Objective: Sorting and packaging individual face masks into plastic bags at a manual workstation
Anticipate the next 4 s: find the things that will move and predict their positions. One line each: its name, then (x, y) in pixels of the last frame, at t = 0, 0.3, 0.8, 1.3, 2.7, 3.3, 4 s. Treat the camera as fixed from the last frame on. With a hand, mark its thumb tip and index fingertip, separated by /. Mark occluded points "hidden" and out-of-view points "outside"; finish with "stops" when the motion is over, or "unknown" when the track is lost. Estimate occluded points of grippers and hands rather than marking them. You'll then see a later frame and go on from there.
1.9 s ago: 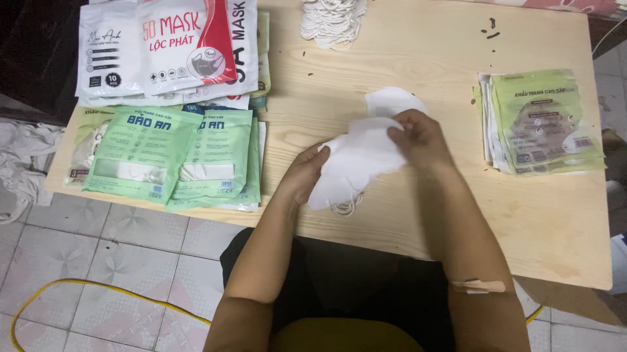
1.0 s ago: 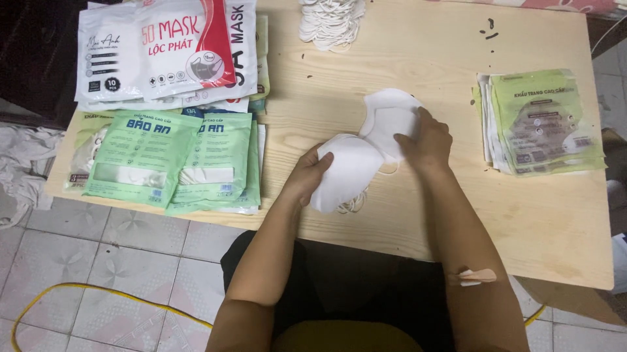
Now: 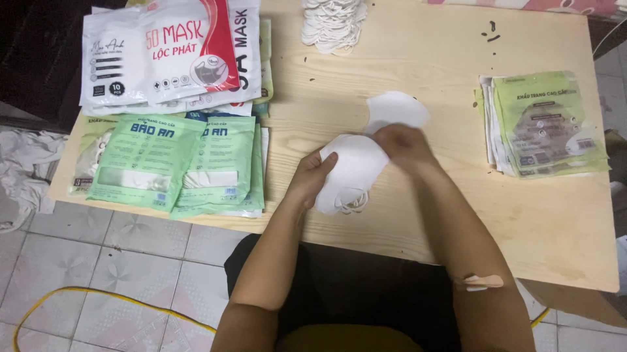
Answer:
stack of white face masks: (349, 173) (350, 172) (344, 169) (338, 170) (343, 171) (344, 176) (358, 188)
white folded face mask: (396, 114) (393, 116) (408, 105) (368, 165) hidden hidden hidden
white folded face mask: hidden hidden hidden (392, 110) (403, 130) (383, 143) hidden
left hand: (337, 152)/(342, 150) (336, 152)/(341, 148) (328, 148)/(333, 144) (327, 142)/(334, 143) (327, 153)/(331, 146) (322, 137)/(340, 147) (345, 166)/(342, 161)
right hand: (374, 136)/(375, 133) (399, 118)/(419, 92) (430, 96)/(433, 94) (372, 146)/(373, 137) (423, 116)/(424, 107) (407, 132)/(400, 133) (376, 110)/(379, 88)

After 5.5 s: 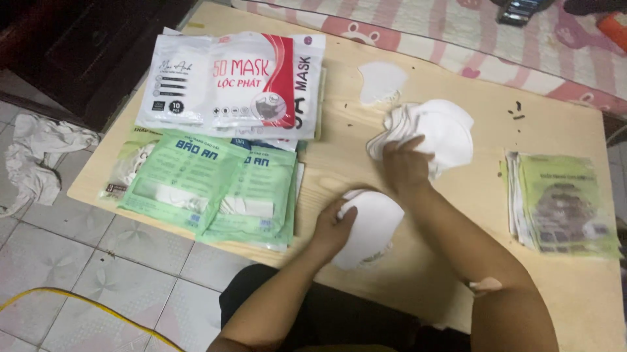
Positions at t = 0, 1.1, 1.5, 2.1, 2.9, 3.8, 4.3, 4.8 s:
stack of white face masks: (368, 229) (347, 197) (351, 196) (344, 201) (352, 199) (346, 201) (353, 200) (352, 199)
large fanned pile of white masks: (423, 135) (383, 114) stops
white folded face mask: hidden (393, 143) (397, 141) (367, 197) hidden hidden hidden hidden
white folded face mask: hidden hidden hidden (396, 144) (396, 144) (372, 197) hidden hidden
left hand: (356, 205)/(360, 205) (339, 174)/(338, 169) (337, 172)/(342, 164) (345, 176)/(352, 173) (341, 174)/(350, 172) stops
right hand: (397, 159)/(399, 143) (401, 161)/(434, 134) (425, 143)/(433, 144) (375, 179)/(378, 175) (412, 156)/(441, 134) (392, 172)/(393, 165) (401, 157)/(401, 152) (422, 150)/(432, 145)

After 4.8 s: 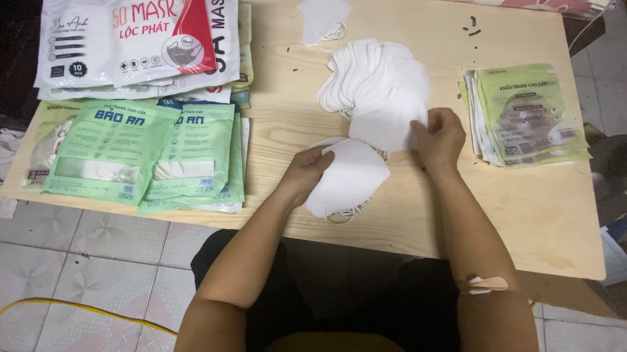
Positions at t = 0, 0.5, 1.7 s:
white folded face mask: (388, 121) (378, 161) hidden
right hand: (418, 124)/(428, 117) (394, 139)/(401, 131) (399, 132)/(420, 117)

